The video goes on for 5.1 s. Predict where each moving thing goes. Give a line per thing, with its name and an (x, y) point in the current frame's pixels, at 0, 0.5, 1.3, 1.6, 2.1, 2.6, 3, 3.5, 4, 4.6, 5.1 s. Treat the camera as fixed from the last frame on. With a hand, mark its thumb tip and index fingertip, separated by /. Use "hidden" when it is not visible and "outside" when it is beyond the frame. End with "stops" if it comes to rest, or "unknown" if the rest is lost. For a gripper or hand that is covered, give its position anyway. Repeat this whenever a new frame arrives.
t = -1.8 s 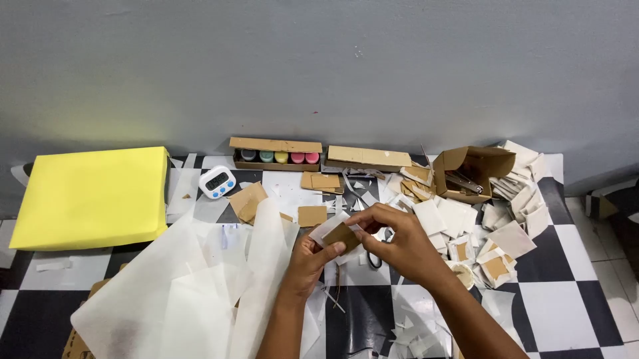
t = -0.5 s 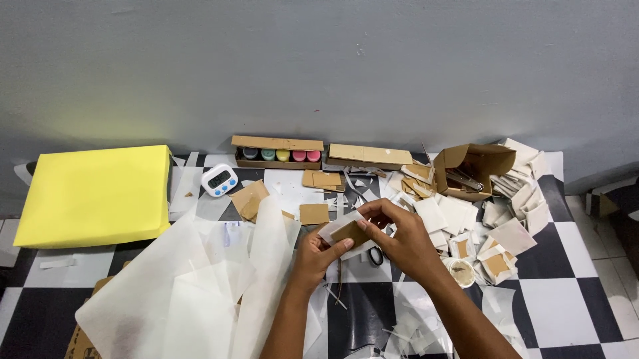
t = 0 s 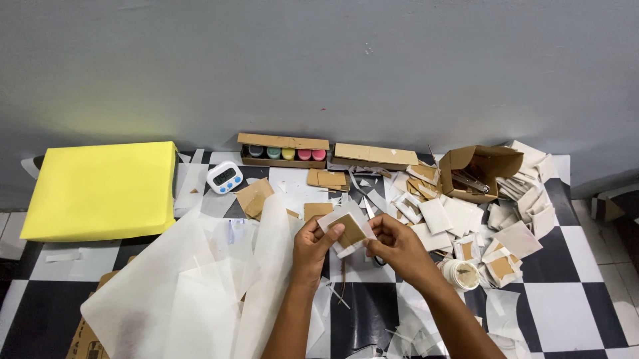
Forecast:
flat glue spreader stick: hidden hidden (471, 271) (467, 270) (474, 269) (508, 277) (474, 254) (400, 230) (367, 221) (370, 224) (374, 227)
right hand: (365, 242)/(365, 234) (362, 238)/(364, 235) (464, 287)/(478, 265) (457, 284)/(470, 267) (475, 272)/(481, 272) (526, 274)/(527, 267) (503, 264)/(498, 254) (423, 237)/(420, 232) (388, 227)/(383, 222) (392, 230)/(388, 222) (397, 232)/(391, 225)

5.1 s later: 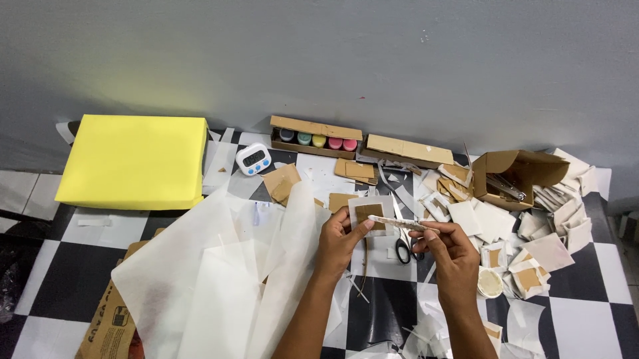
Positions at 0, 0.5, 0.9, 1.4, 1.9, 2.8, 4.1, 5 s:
flat glue spreader stick: (403, 224) (398, 218) (403, 215) (397, 218) (391, 218) (390, 219) (396, 221) (406, 220)
right hand: (428, 232)/(422, 224) (421, 227)/(416, 219) (428, 224)/(423, 218) (419, 227)/(414, 223) (415, 228)/(410, 226) (411, 231)/(407, 230) (420, 236)/(416, 236) (427, 237)/(423, 234)

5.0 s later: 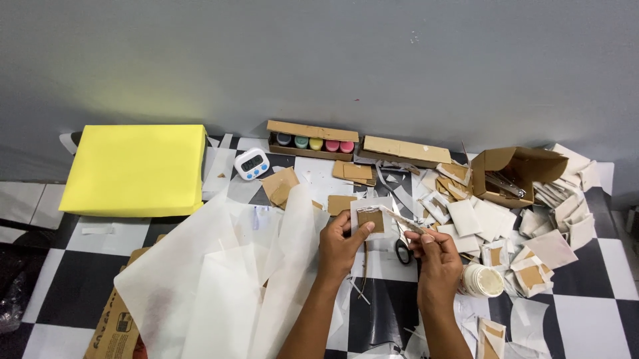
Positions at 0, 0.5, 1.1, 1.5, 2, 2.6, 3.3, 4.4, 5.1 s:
cardboard square with white paper backing: (370, 219) (371, 220) (372, 220) (372, 220) (370, 216) (374, 223) (373, 221) (394, 270) (390, 273)
flat glue spreader stick: (404, 220) (402, 221) (405, 221) (410, 222) (543, 276) (488, 273) hidden hidden hidden
left hand: (372, 224)/(368, 214) (373, 224)/(369, 213) (372, 224)/(369, 213) (373, 225)/(370, 213) (372, 222)/(366, 209) (375, 227)/(370, 216) (375, 227)/(369, 213) (395, 274)/(387, 251) (393, 276)/(383, 261)
right hand: (426, 236)/(422, 234) (425, 236)/(420, 234) (426, 233)/(421, 231) (433, 237)/(430, 236) (575, 278)/(557, 269) (501, 285)/(494, 272) (494, 280)/(488, 260) (400, 237)/(398, 251) (387, 248)/(389, 259)

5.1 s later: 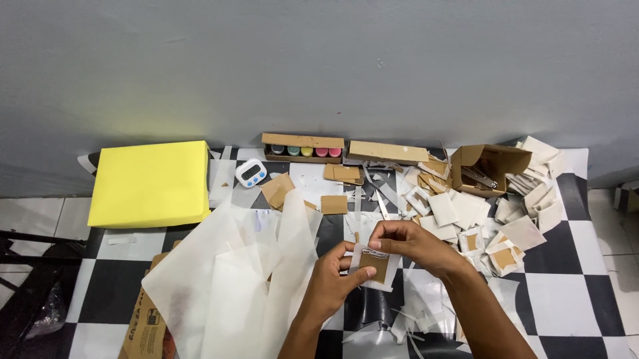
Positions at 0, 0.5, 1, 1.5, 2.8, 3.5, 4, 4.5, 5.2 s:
left hand: (376, 267)/(369, 255) (374, 268)/(369, 254) (373, 268)/(367, 254) (366, 266)/(357, 248) (377, 271)/(366, 252) (375, 257)/(369, 249) (369, 253)/(365, 249) (367, 253)/(363, 245) (365, 255)/(356, 245)
right hand: (371, 244)/(374, 253) (370, 242)/(375, 253) (368, 245)/(370, 253) (362, 248)/(364, 252) (373, 256)/(373, 259) (378, 255)/(378, 255) (387, 249)/(384, 253) (385, 249)/(382, 255) (381, 256)/(383, 258)

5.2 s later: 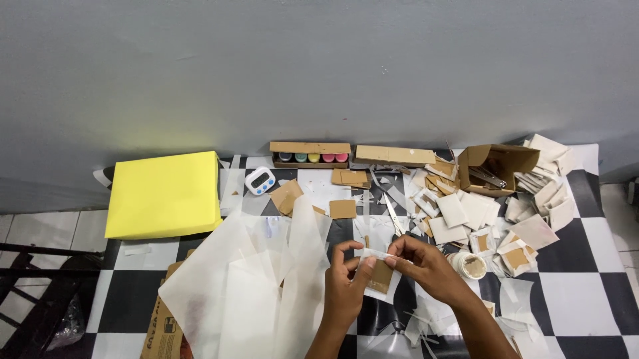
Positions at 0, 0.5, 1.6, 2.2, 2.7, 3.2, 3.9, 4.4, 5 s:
left hand: (372, 259)/(362, 250) (375, 257)/(377, 257) (370, 255)/(371, 254) (377, 256)/(379, 254) (379, 253)/(382, 252) (381, 254)/(384, 254) (384, 259)/(387, 257) (379, 255)/(382, 253) (372, 250)/(374, 247)
right hand: (388, 259)/(389, 261) (389, 259)/(390, 261) (391, 262)/(393, 260) (395, 255)/(393, 257) (398, 253)/(395, 255) (393, 252)/(393, 255) (391, 254)/(393, 260) (401, 260)/(385, 254) (392, 252)/(388, 247)

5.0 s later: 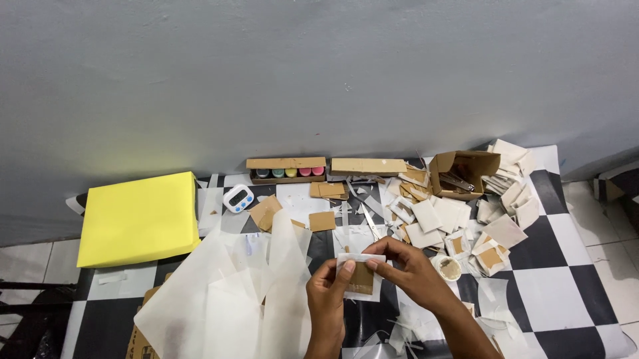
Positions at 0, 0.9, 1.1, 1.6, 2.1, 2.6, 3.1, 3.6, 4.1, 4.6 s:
cardboard square with white paper backing: (360, 277) (352, 267) (354, 267) (357, 266) (355, 267) (355, 271) (363, 275) (364, 278) (356, 276) (347, 269)
left hand: (350, 262)/(353, 258) (339, 259)/(341, 257) (342, 262)/(343, 256) (356, 281)/(349, 262) (352, 281)/(344, 283) (352, 284)/(345, 286) (352, 278)/(346, 288) (352, 264)/(355, 267) (342, 261)/(344, 266) (333, 257)/(329, 269)
right hand: (369, 262)/(365, 257) (357, 286)/(352, 272) (357, 284)/(351, 273) (362, 281)/(354, 279) (362, 285)/(363, 302) (371, 290)/(358, 281) (369, 260)/(369, 266) (369, 263)/(370, 268) (363, 262)/(364, 269) (359, 281)/(364, 284)

